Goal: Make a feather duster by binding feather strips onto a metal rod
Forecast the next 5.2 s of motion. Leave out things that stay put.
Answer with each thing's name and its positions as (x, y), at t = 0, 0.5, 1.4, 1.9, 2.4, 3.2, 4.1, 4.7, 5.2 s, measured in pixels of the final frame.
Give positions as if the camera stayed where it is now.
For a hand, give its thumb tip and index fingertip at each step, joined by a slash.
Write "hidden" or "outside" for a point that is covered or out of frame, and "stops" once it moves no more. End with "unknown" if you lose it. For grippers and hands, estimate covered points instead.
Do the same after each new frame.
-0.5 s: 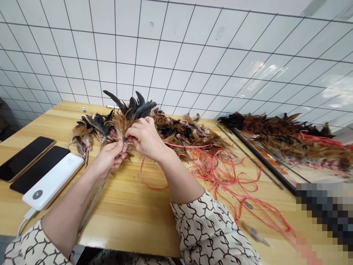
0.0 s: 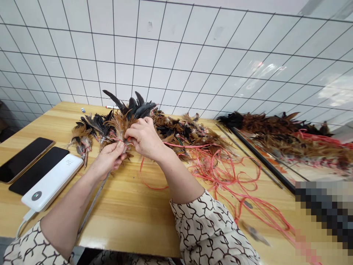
feather duster on metal rod: (121, 135) (122, 135) (116, 133) (120, 137) (120, 135) (114, 131) (127, 144) (148, 183) (127, 141)
red plastic string: (215, 167) (215, 167) (215, 167) (215, 167) (215, 167) (215, 167) (235, 186) (232, 179) (229, 177)
brown feather tuft: (123, 133) (122, 132) (115, 128) hidden hidden hidden hidden hidden hidden
brown feather tuft: hidden hidden (149, 126) (124, 131) (123, 128) hidden hidden hidden hidden
left hand: (130, 141)/(122, 151) (133, 143)/(122, 152) (122, 137)/(119, 145) unknown
right hand: (129, 136)/(125, 141) (129, 136)/(124, 141) (146, 128)/(145, 126) (118, 140)/(123, 147) (114, 139)/(122, 148) (126, 139)/(122, 133) (133, 156)/(131, 160) (154, 160)/(157, 161) (149, 184)/(158, 188)

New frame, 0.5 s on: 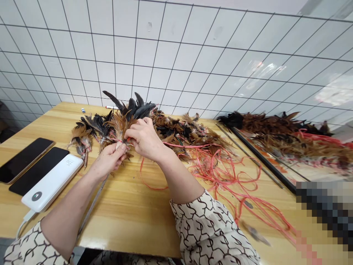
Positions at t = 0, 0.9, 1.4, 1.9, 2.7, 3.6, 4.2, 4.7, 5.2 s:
feather duster on metal rod: (121, 135) (116, 134) (120, 137) (120, 135) (114, 132) (126, 144) (148, 183) (126, 141) (128, 147)
red plastic string: (215, 167) (215, 167) (215, 167) (215, 167) (215, 167) (235, 186) (232, 179) (229, 177) (256, 200)
brown feather tuft: (122, 132) (115, 128) hidden hidden hidden hidden hidden hidden hidden
brown feather tuft: hidden (148, 126) (123, 131) (123, 128) hidden hidden hidden hidden hidden
left hand: (133, 143)/(122, 152) (122, 138)/(119, 145) unknown
right hand: (129, 136)/(124, 142) (146, 128)/(145, 126) (118, 140)/(123, 147) (114, 139)/(122, 148) (126, 139)/(122, 133) (132, 156)/(131, 161) (154, 160)/(157, 161) (149, 184)/(158, 189) (162, 181)/(155, 185)

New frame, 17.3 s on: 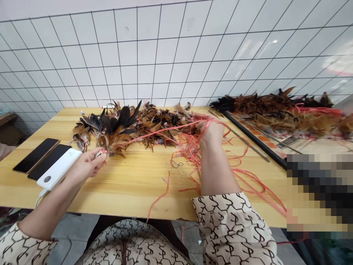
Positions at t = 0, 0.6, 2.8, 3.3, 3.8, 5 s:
feather duster on metal rod: (109, 147) (120, 134) (109, 125) (132, 132) (130, 135) (132, 137)
red plastic string: (193, 144) (189, 152) (189, 156) (195, 152) (183, 150) (187, 151)
left hand: (111, 155)/(104, 158) (125, 137)/(118, 142) (111, 131)/(107, 134) (135, 135)/(130, 140) (134, 142)/(131, 144) (106, 154)/(106, 155)
right hand: (196, 116)/(193, 119) (163, 131)/(154, 128) unknown

